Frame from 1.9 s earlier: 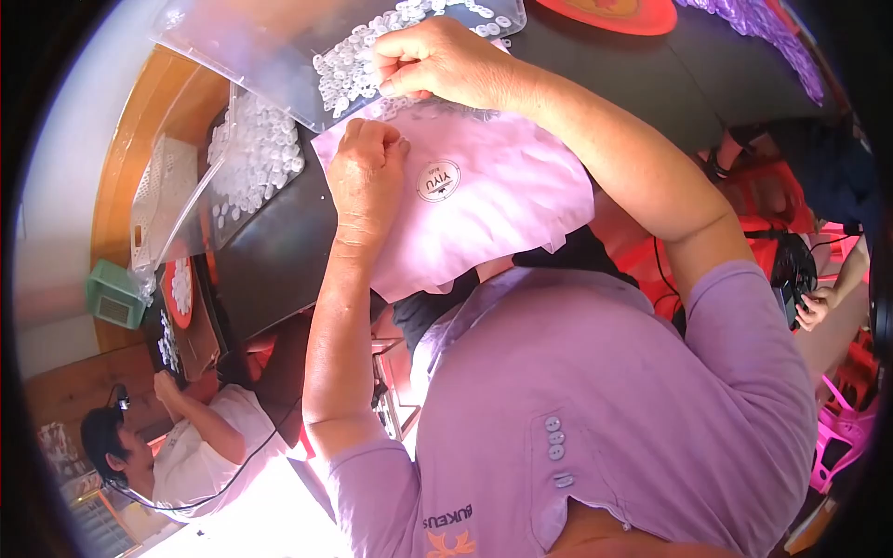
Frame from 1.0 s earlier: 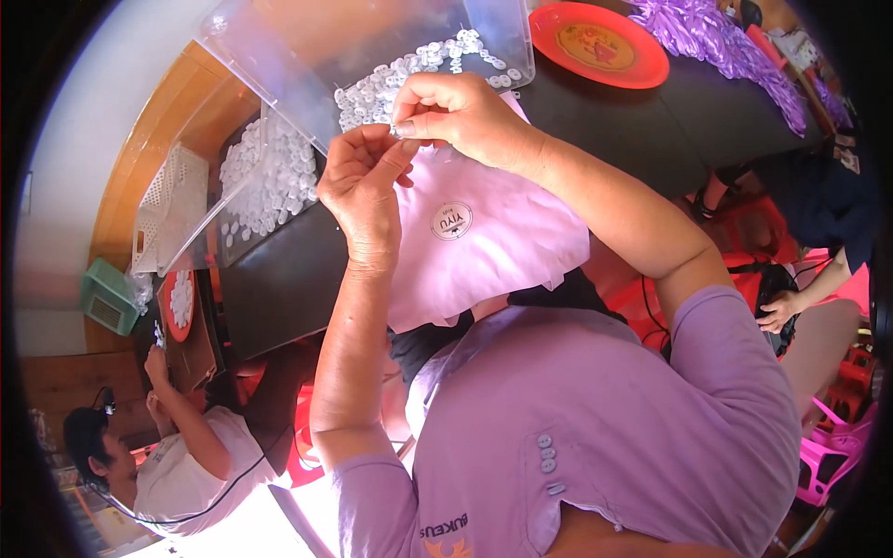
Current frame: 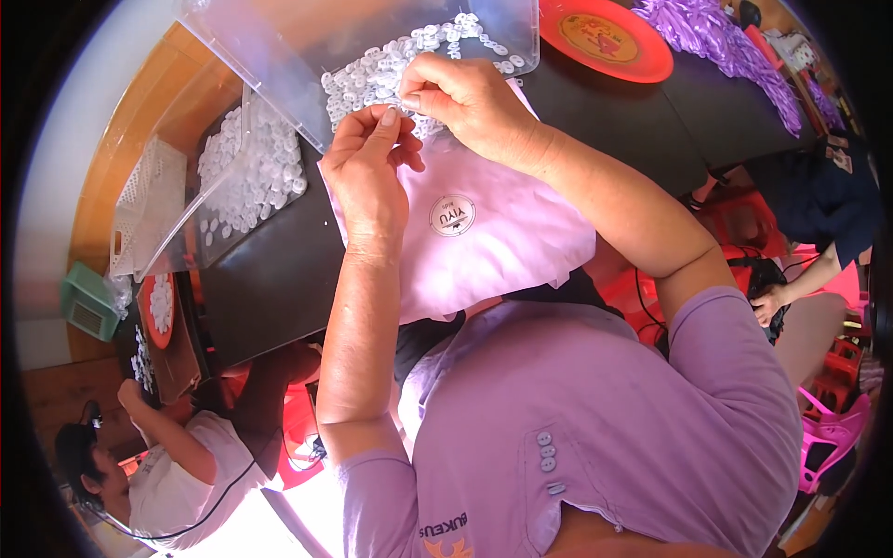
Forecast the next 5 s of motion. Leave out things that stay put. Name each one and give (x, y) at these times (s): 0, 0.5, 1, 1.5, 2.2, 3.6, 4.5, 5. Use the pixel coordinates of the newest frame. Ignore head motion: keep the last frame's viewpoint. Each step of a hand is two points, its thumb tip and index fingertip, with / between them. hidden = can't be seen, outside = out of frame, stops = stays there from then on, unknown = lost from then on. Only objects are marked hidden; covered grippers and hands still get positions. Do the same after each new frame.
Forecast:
left hand: (387, 111)/(395, 112) (388, 113)/(396, 117) (391, 119)/(399, 123) (393, 115)/(400, 119) (393, 120)/(400, 124) (365, 121)/(371, 123) stops
right hand: (410, 97)/(416, 93) (409, 102)/(412, 97) (413, 110)/(413, 103) (415, 108)/(406, 105) (415, 108)/(416, 106) (409, 82)/(403, 81) (442, 105)/(433, 100) (442, 116)/(441, 110)

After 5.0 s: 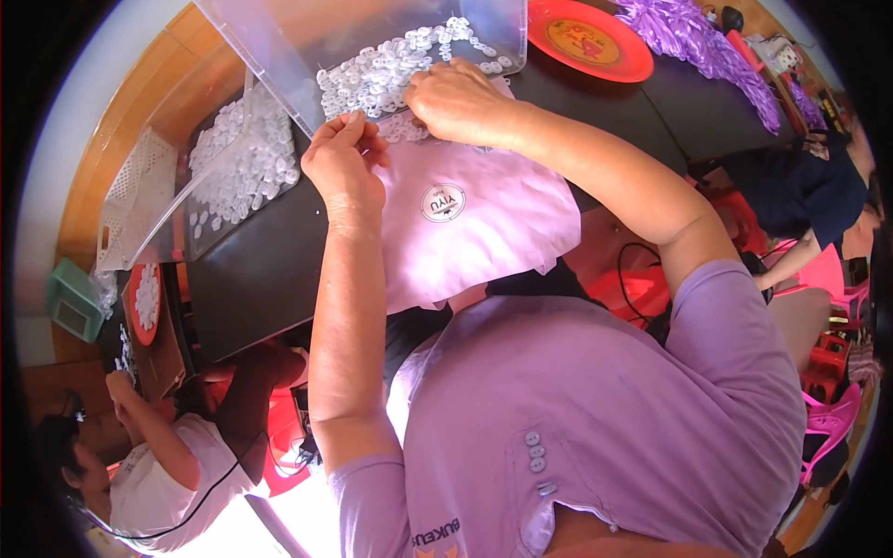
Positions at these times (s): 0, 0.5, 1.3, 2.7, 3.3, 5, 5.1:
white plastic piece with two holes: hidden hidden (404, 87) (405, 112) (408, 120) (541, 104) (543, 104)
left hand: (354, 112)/(361, 117) (362, 111)/(368, 118) (378, 108)/(383, 112) (421, 113)/(400, 98) (430, 124)/(400, 110) (404, 112)/(400, 112) (405, 112)/(401, 112)
right hand: (431, 114)/(430, 108) (426, 119)/(433, 106) (410, 84)/(399, 80) (409, 103)/(421, 116) (404, 113)/(425, 133) (540, 103)/(556, 99) (541, 103)/(556, 99)

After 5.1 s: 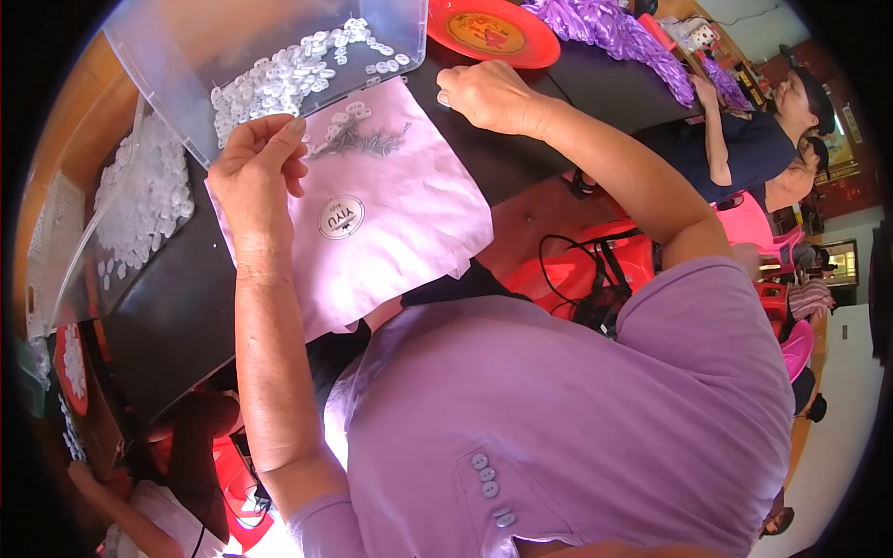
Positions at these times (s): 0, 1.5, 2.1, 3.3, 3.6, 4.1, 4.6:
white plastic piece with two holes: (444, 99) (350, 129) hidden hidden hidden hidden hidden
left hand: (296, 121)/(293, 122) (358, 148)/(346, 119) (196, 125)/(176, 133) (387, 145)/(381, 136) (381, 147)/(379, 137) (335, 184)/(333, 173) (332, 176)/(332, 170)
right hand: (442, 98)/(458, 93) (352, 120)/(364, 137) (334, 177)/(333, 173) (335, 58)/(334, 60) (338, 53)/(339, 55) (331, 88)/(334, 90) (358, 123)/(350, 124)

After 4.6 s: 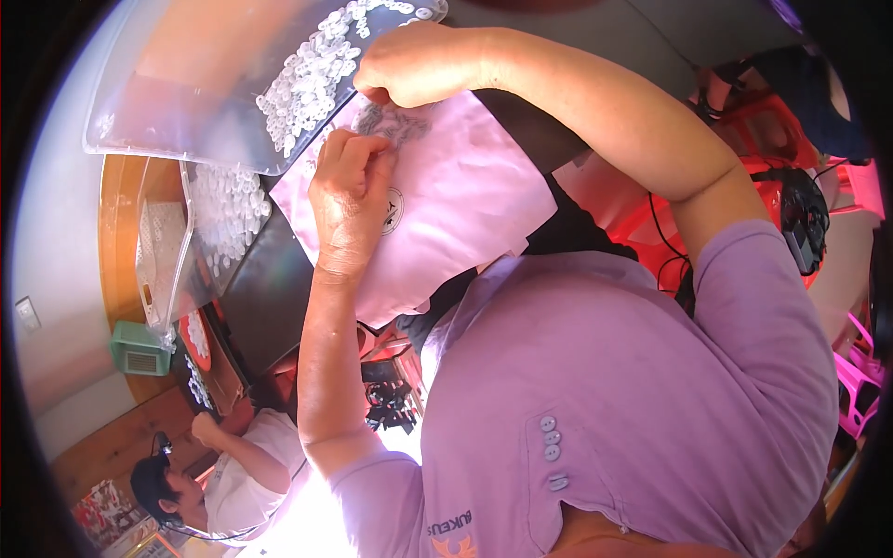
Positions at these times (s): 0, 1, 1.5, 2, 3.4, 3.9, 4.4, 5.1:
left hand: (385, 155)/(383, 149) (361, 139)/(374, 138) (350, 136)/(371, 131) (310, 113)/(315, 106) (321, 160)/(317, 153) (330, 153)/(344, 123) (349, 133)/(367, 101) (313, 192)/(307, 180)
right hand: (398, 95)/(390, 98) (373, 117)/(354, 112) (362, 122)/(359, 118) (371, 122)/(369, 117) (387, 84)/(389, 83) (400, 94)/(401, 88) (398, 82)/(395, 86) (389, 87)/(395, 81)

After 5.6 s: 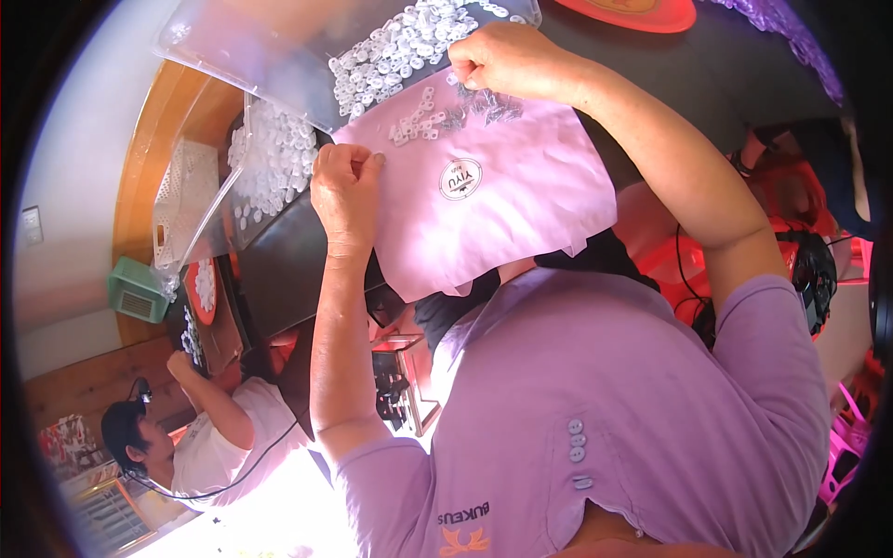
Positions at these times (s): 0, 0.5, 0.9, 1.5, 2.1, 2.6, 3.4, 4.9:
small white oval plastic piece: (453, 80) (421, 101) (408, 104) (393, 111) (388, 114) (391, 112) (397, 116) (372, 123)
left hand: (378, 161)/(366, 160) (416, 118)/(401, 108) (413, 112)/(398, 108) (391, 116)/(397, 112) (380, 119)/(389, 117) (383, 116)/(392, 114) (390, 118)/(400, 119) (369, 123)/(377, 127)
right hand: (476, 78)/(476, 80) (426, 90)/(432, 90) (406, 95)/(411, 97) (401, 104)/(406, 104) (399, 106)/(407, 99) (411, 94)/(411, 90) (414, 101)/(409, 97) (413, 92)/(413, 88)

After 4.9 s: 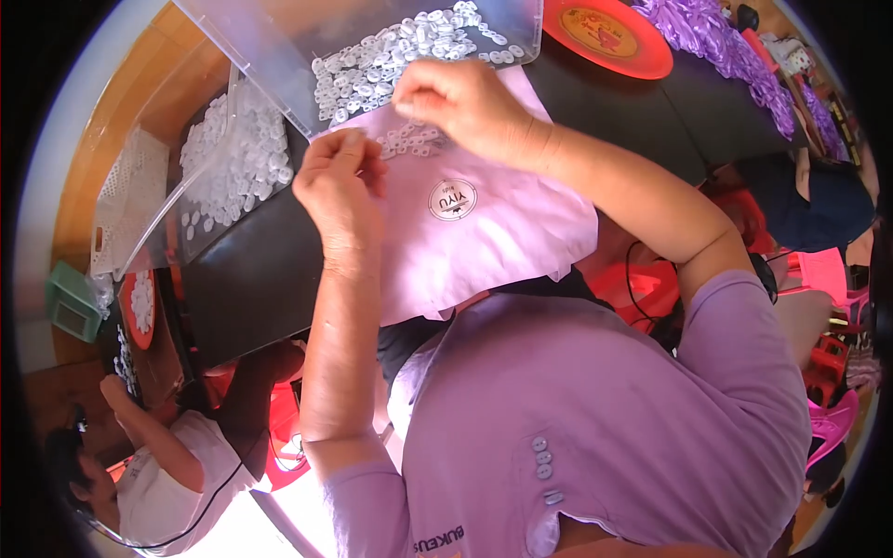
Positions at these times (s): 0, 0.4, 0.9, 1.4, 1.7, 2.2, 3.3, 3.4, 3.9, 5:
small white oval plastic piece: (359, 131) (335, 134) (331, 135) (336, 139) (337, 141) (337, 143) (339, 139) (339, 140) (340, 139) (315, 131)
left hand: (355, 131)/(363, 136) (330, 136)/(338, 137) (327, 140)/(337, 142) (330, 146)/(341, 147) (331, 146)/(342, 147) (332, 148)/(342, 149) (333, 146)/(342, 146) (333, 146)/(343, 146) (332, 143)/(344, 144) (307, 140)/(327, 128)
right hand: (409, 104)/(409, 100) (401, 68)/(395, 65) (433, 59)/(423, 58) (417, 46)/(404, 40) (388, 64)/(369, 60) (437, 28)/(418, 28) (404, 78)/(397, 75) (403, 76)/(395, 72) (393, 82)/(393, 79) (353, 179)/(351, 172)

